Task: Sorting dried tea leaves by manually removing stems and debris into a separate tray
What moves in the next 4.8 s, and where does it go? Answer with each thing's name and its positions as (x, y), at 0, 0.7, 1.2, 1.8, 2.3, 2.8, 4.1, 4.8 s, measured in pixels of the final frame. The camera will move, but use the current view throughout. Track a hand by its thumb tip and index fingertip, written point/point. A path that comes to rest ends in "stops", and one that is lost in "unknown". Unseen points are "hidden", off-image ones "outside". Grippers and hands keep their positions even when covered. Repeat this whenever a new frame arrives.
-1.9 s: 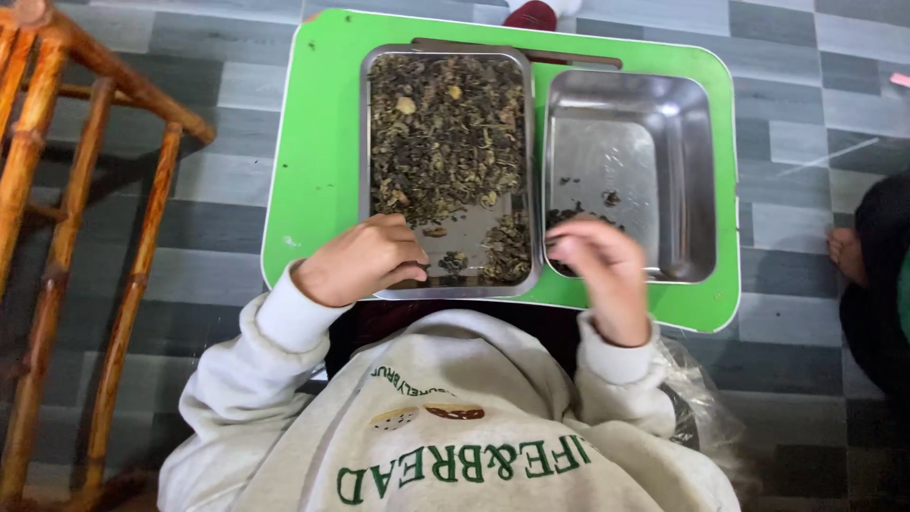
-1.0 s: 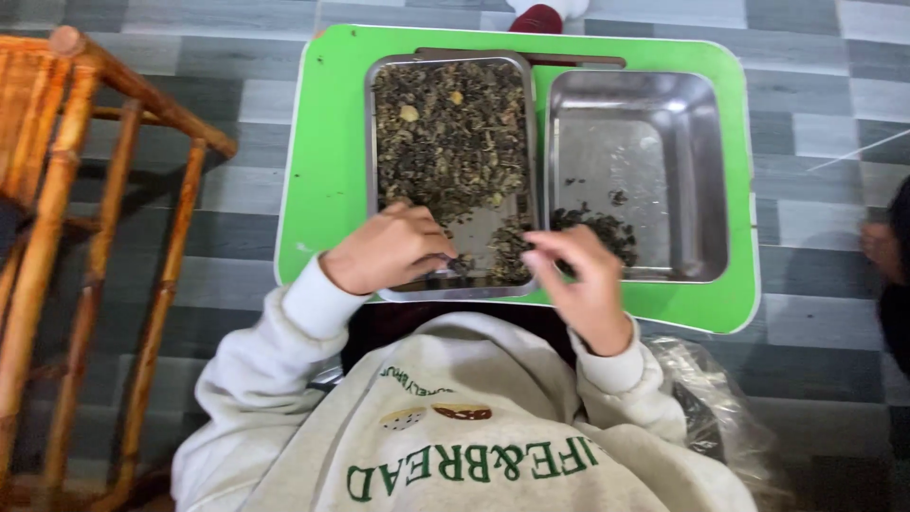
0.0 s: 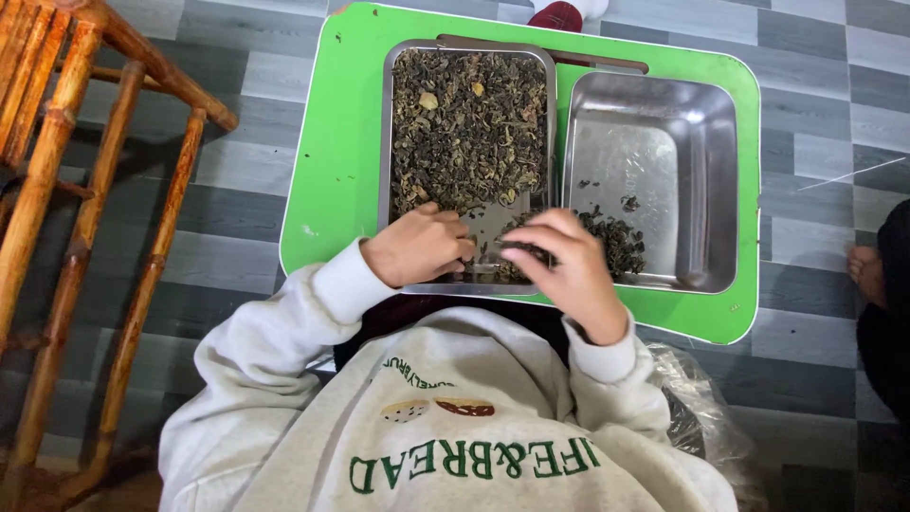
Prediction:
small clump of dark tea leaves: (468, 266) (462, 261) (460, 261) (466, 257) (463, 257) (465, 262) (435, 259) (439, 261)
left hand: (464, 271)/(464, 259) (447, 263)/(445, 256) (443, 258)/(445, 252) (448, 256)/(445, 252) (446, 258)/(445, 255) (451, 260)/(450, 257) (412, 248)/(418, 238) (417, 251)/(422, 243)
right hand: (508, 255)/(506, 241) (480, 266)/(476, 250) (473, 264)/(474, 258) (486, 254)/(488, 252) (483, 256)/(482, 249) (474, 249)/(483, 250) (452, 270)/(461, 259) (461, 263)/(463, 263)

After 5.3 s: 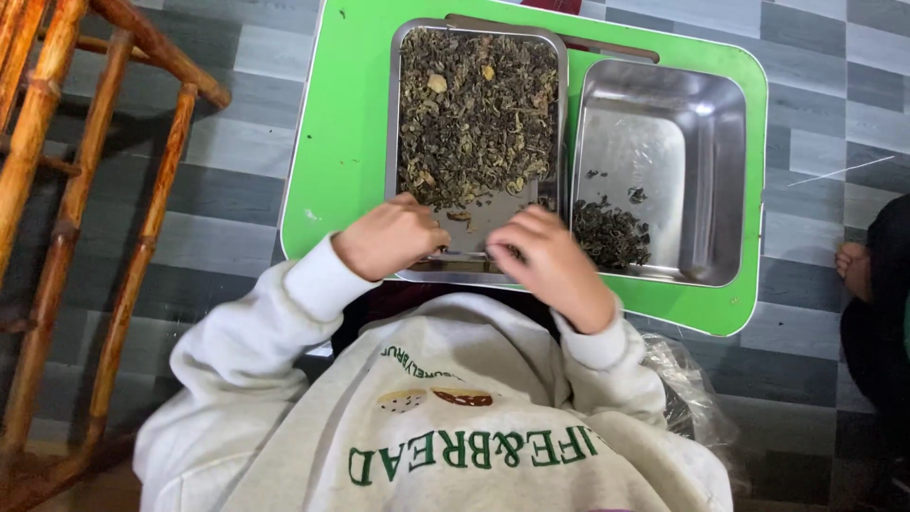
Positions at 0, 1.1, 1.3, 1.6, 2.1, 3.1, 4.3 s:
small clump of dark tea leaves: (438, 252) (447, 254) (456, 250) (443, 248) (446, 248) (605, 207) hidden
left hand: (440, 251)/(433, 248) (441, 258)/(436, 252) (446, 253)/(436, 249) (441, 251)/(433, 246) (441, 250)/(436, 247) (590, 210)/(625, 211) (400, 204)/(394, 199)
right hand: (496, 251)/(489, 249) (459, 258)/(458, 251) (468, 255)/(472, 247) (493, 258)/(489, 252) (506, 264)/(504, 260) (647, 263)/(644, 262) (481, 255)/(478, 251)

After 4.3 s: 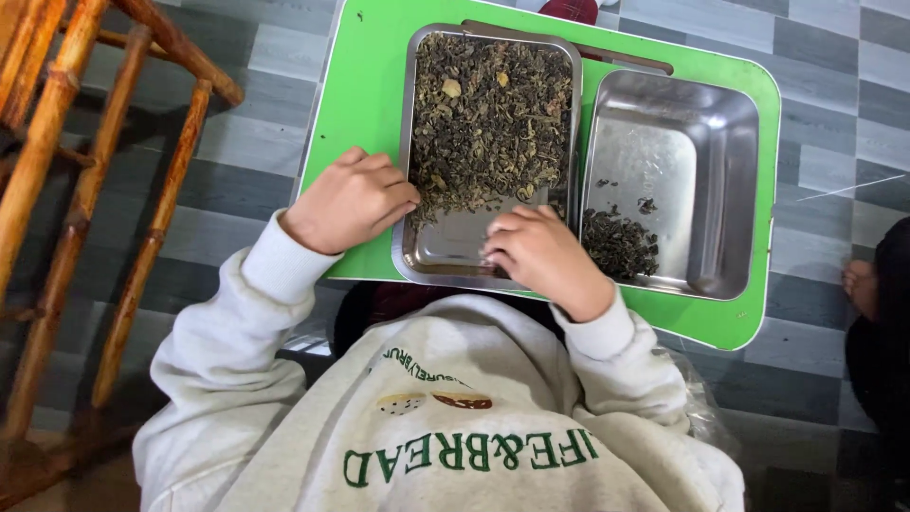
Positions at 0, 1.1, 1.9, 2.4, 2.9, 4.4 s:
pinch of dried tea leaves: hidden (501, 102) (478, 86) (465, 232) (483, 253) (497, 238)
left hand: (413, 205)/(407, 200) (493, 134)/(523, 91) (489, 105)/(496, 98) (476, 254)/(486, 248) (475, 241)/(491, 239) (494, 238)/(490, 235)
right hand: (491, 259)/(488, 255) (495, 262)/(490, 251) (507, 258)/(504, 251) (509, 251)/(500, 246) (502, 257)/(499, 247) (502, 235)/(499, 225)

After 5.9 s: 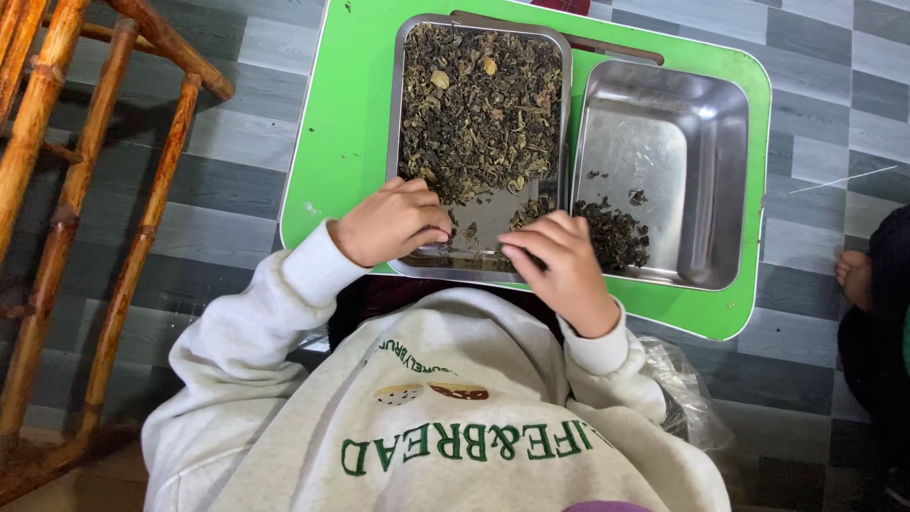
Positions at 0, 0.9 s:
left hand: (448, 238)/(442, 230) (485, 246)/(489, 224)
right hand: (508, 246)/(503, 240) (528, 247)/(530, 251)

